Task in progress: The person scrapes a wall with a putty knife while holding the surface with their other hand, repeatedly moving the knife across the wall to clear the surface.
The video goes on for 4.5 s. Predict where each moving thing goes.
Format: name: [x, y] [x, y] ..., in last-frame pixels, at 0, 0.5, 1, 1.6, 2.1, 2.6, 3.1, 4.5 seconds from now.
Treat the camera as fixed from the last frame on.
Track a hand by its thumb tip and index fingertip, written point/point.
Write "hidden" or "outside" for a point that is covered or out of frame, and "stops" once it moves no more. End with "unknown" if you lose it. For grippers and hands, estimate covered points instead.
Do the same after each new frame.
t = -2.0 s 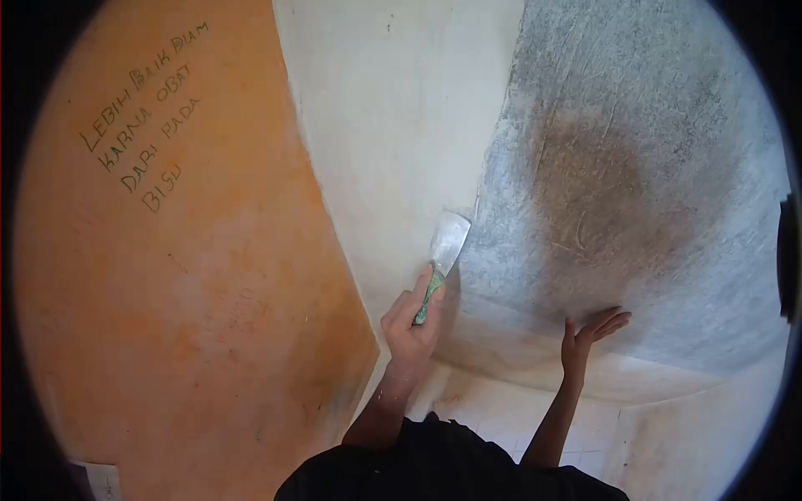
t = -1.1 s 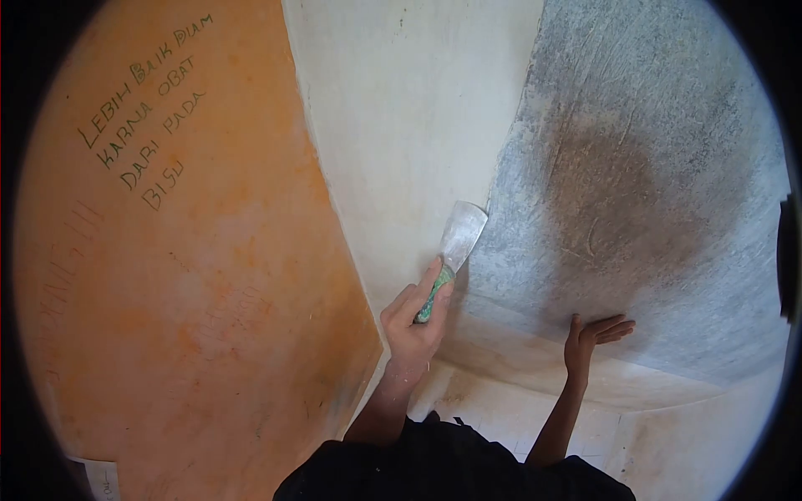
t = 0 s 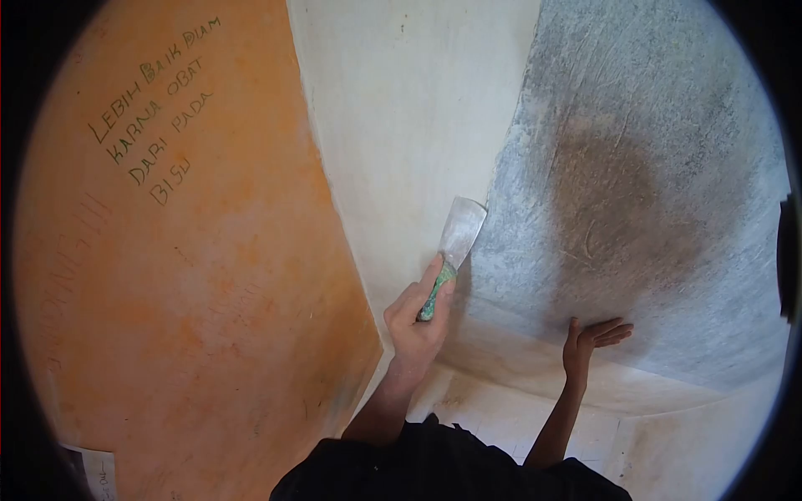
putty knife with green handle: [454, 254] [454, 240] [454, 232] [450, 257] [452, 250] [452, 254] [442, 287] [446, 270]
left hand: [444, 289]/[433, 265] [445, 276]/[434, 249] [448, 271]/[433, 245] [445, 292]/[433, 265] [445, 290]/[433, 263] [445, 283]/[431, 256] [437, 308]/[429, 285] [439, 297]/[428, 272]

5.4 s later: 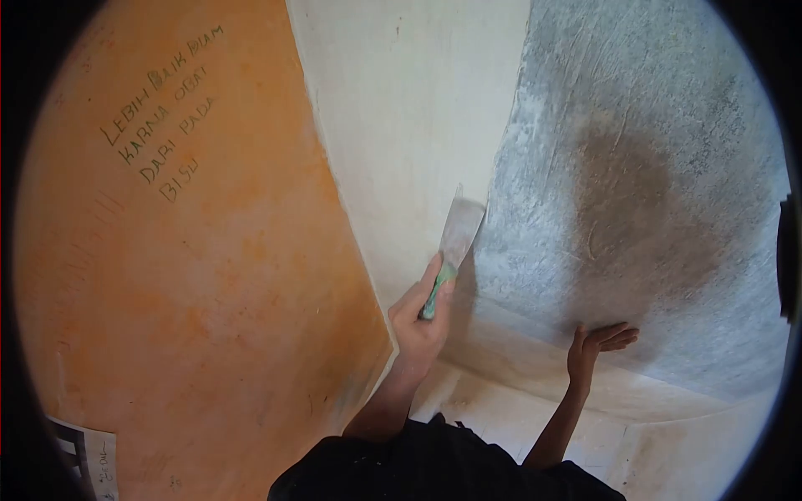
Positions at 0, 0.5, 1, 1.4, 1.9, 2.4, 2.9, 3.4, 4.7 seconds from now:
putty knife with green handle: [452, 256] [445, 230] [449, 248] [447, 249] [453, 238] [449, 250] [448, 251] [449, 252] [449, 235]
left hand: [446, 285]/[434, 260] [441, 272]/[426, 244] [442, 277]/[429, 251] [442, 280]/[429, 253] [442, 277]/[431, 251] [443, 273]/[429, 246] stops

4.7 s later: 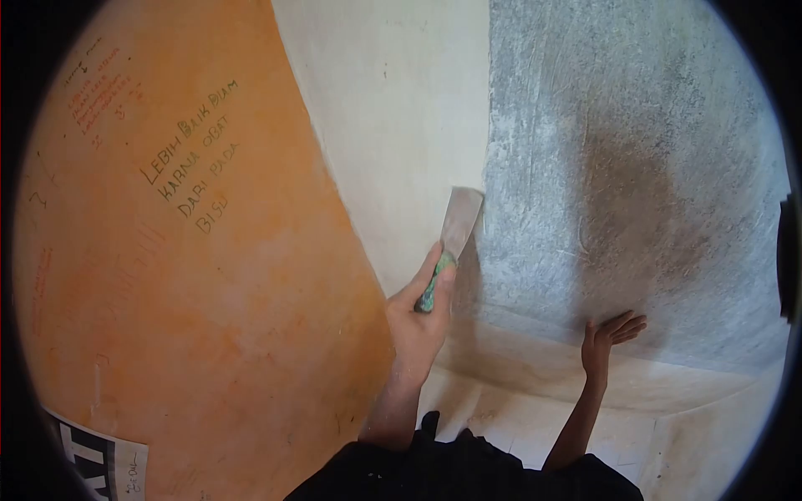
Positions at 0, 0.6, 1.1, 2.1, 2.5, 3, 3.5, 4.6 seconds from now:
putty knife with green handle: [451, 247] [452, 244] [451, 234] [453, 279] [458, 291] [469, 270] [473, 292] [474, 259]
left hand: [447, 278]/[432, 257] [452, 274]/[437, 251] [447, 267]/[433, 244] [452, 303]/[445, 283] [456, 309]/[449, 290] [468, 298]/[458, 278] [471, 305]/[459, 284] [478, 283]/[466, 263]

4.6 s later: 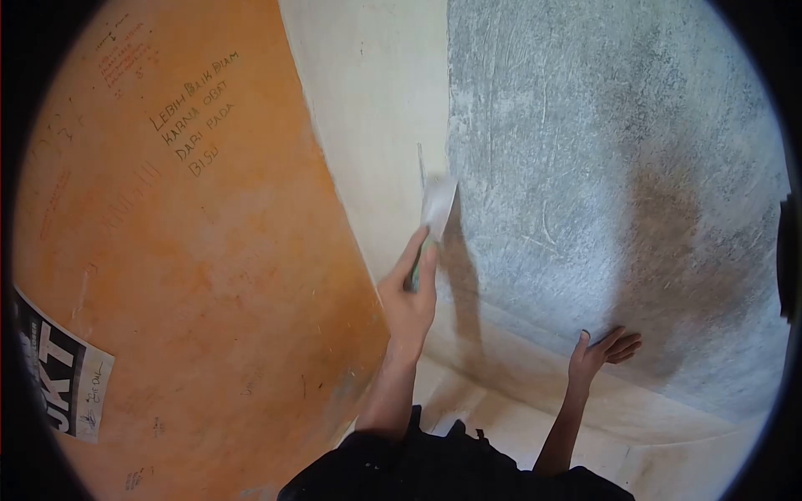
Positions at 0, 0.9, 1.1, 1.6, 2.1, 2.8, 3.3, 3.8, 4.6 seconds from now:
putty knife with green handle: [432, 230] [424, 235] [427, 241] [433, 206] [436, 237] [438, 195] [426, 249] [432, 238] [430, 241]
left hand: [432, 253]/[425, 233] [418, 258]/[412, 240] [421, 260]/[416, 242] [427, 231]/[419, 211] [430, 260]/[423, 240] [433, 225]/[424, 204] [419, 264]/[412, 245] [428, 252]/[421, 234] [427, 255]/[420, 236]

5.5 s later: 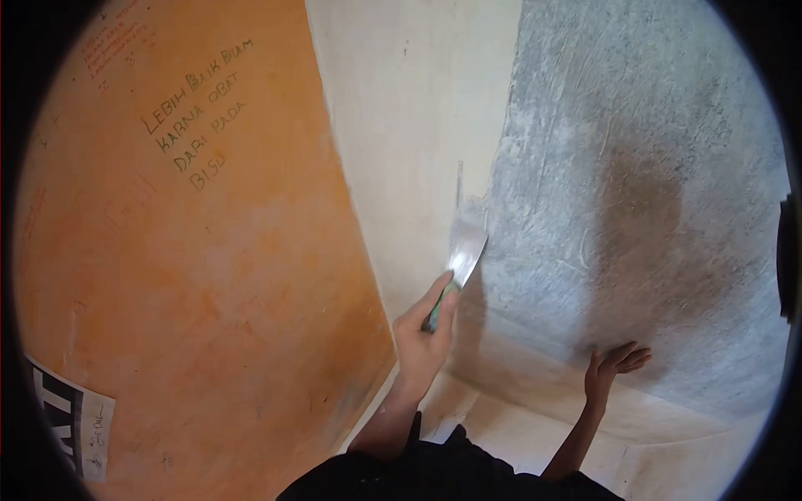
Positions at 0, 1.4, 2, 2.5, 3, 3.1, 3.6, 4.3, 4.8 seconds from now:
putty knife with green handle: [457, 274] [461, 273] [457, 247] [462, 233] [468, 263] [466, 259] [472, 253] [491, 197] [467, 206]
left hand: [454, 292]/[449, 273] [457, 286]/[448, 265] [454, 271]/[443, 251] [455, 258]/[444, 236] [464, 278]/[451, 258] [463, 282]/[451, 263] [471, 277]/[458, 257] [485, 237]/[467, 211] [464, 237]/[449, 213]

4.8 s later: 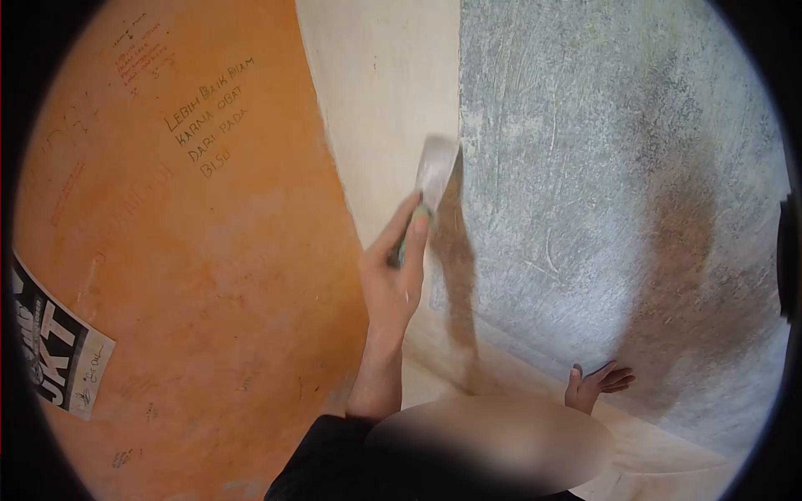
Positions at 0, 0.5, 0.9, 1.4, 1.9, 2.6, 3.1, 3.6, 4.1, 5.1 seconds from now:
putty knife with green handle: [427, 202] [430, 256] [428, 241] [430, 259] [433, 241] [420, 236] [419, 232] [423, 232] [413, 240] [428, 264]
left hand: [420, 229]/[413, 208] [423, 270]/[418, 251] [423, 258]/[419, 240] [424, 271]/[418, 250] [426, 270]/[422, 251] [410, 257]/[406, 238] [414, 252]/[409, 230] [411, 254]/[408, 234] [406, 255]/[403, 236] [422, 273]/[418, 253]

